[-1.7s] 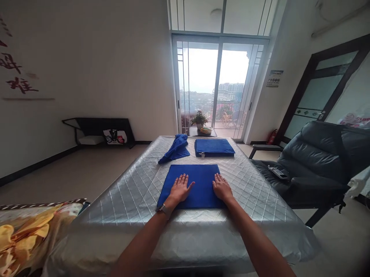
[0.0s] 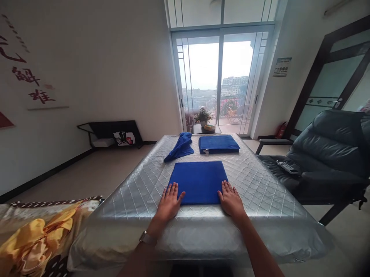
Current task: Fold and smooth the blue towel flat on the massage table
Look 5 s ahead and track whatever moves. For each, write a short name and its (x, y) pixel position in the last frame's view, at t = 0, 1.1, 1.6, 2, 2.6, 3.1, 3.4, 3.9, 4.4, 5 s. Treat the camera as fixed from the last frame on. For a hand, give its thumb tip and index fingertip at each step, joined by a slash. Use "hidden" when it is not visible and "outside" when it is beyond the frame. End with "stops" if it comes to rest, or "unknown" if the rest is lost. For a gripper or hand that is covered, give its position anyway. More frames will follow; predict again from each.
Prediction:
left hand: (185, 194)/(179, 184) (180, 192)/(171, 183) (196, 189)/(192, 179) (220, 182)/(216, 175) (181, 183)/(174, 176) (181, 184)/(174, 177) (181, 184)/(174, 177) (210, 175)/(204, 169) (193, 173)/(186, 168) (184, 173)/(176, 170)
right hand: (219, 192)/(222, 182) (216, 183)/(220, 175) (217, 183)/(219, 175) (219, 184)/(219, 176) (217, 183)/(219, 175) (215, 174)/(218, 168) (215, 174)/(219, 168) (216, 175)/(219, 168) (216, 174)/(218, 168) (215, 171)/(218, 166)

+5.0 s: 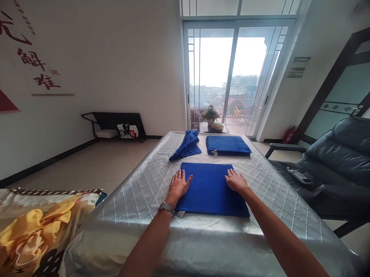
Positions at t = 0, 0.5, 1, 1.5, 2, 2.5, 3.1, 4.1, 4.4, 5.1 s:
left hand: (191, 176)/(183, 170) (191, 176)/(182, 171) (204, 179)/(198, 171) (223, 169)/(216, 165) (194, 167)/(186, 163) (194, 167)/(186, 163) (194, 167)/(187, 162) (195, 167)/(185, 162) (228, 173)/(223, 167) (193, 169)/(186, 165)

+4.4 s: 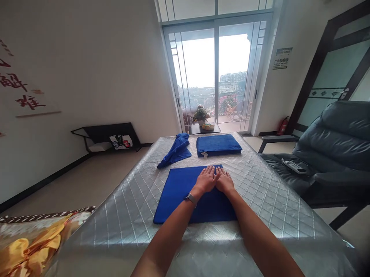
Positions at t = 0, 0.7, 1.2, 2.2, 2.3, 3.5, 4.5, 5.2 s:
left hand: (217, 174)/(213, 168) (182, 175)/(175, 170) (181, 174)/(174, 170) (178, 174)/(171, 171) (178, 174)/(171, 171) (197, 171)/(192, 167) (181, 172)/(174, 169) (178, 172)/(172, 169)

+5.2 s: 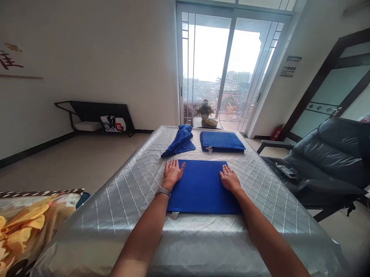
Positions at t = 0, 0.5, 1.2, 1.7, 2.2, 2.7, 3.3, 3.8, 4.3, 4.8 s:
left hand: (184, 164)/(176, 160) (225, 178)/(221, 170) (187, 175)/(178, 168) (187, 173)/(178, 167) (227, 182)/(220, 175) (188, 184)/(181, 175) (187, 185)/(179, 175) (232, 202)/(224, 188) (186, 202)/(176, 187) (188, 204)/(176, 187)
right hand: (221, 172)/(224, 166) (221, 173)/(223, 166) (222, 172)/(224, 165) (221, 181)/(223, 173) (222, 182)/(222, 173) (222, 181)/(223, 173) (224, 197)/(226, 186) stops

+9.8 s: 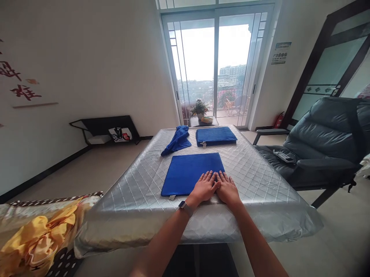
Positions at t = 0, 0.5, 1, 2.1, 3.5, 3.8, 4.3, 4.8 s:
left hand: (219, 183)/(216, 174) (181, 185)/(174, 176) (182, 186)/(172, 176) (181, 185)/(170, 177) (182, 172)/(175, 167) (182, 172)/(175, 167) (180, 174)/(175, 167) (211, 169)/(206, 162)
right hand: (216, 183)/(216, 174) (215, 182)/(217, 173) (216, 182)/(217, 173) (215, 170)/(218, 164) (215, 171)/(218, 164) (212, 164)/(215, 159) stops

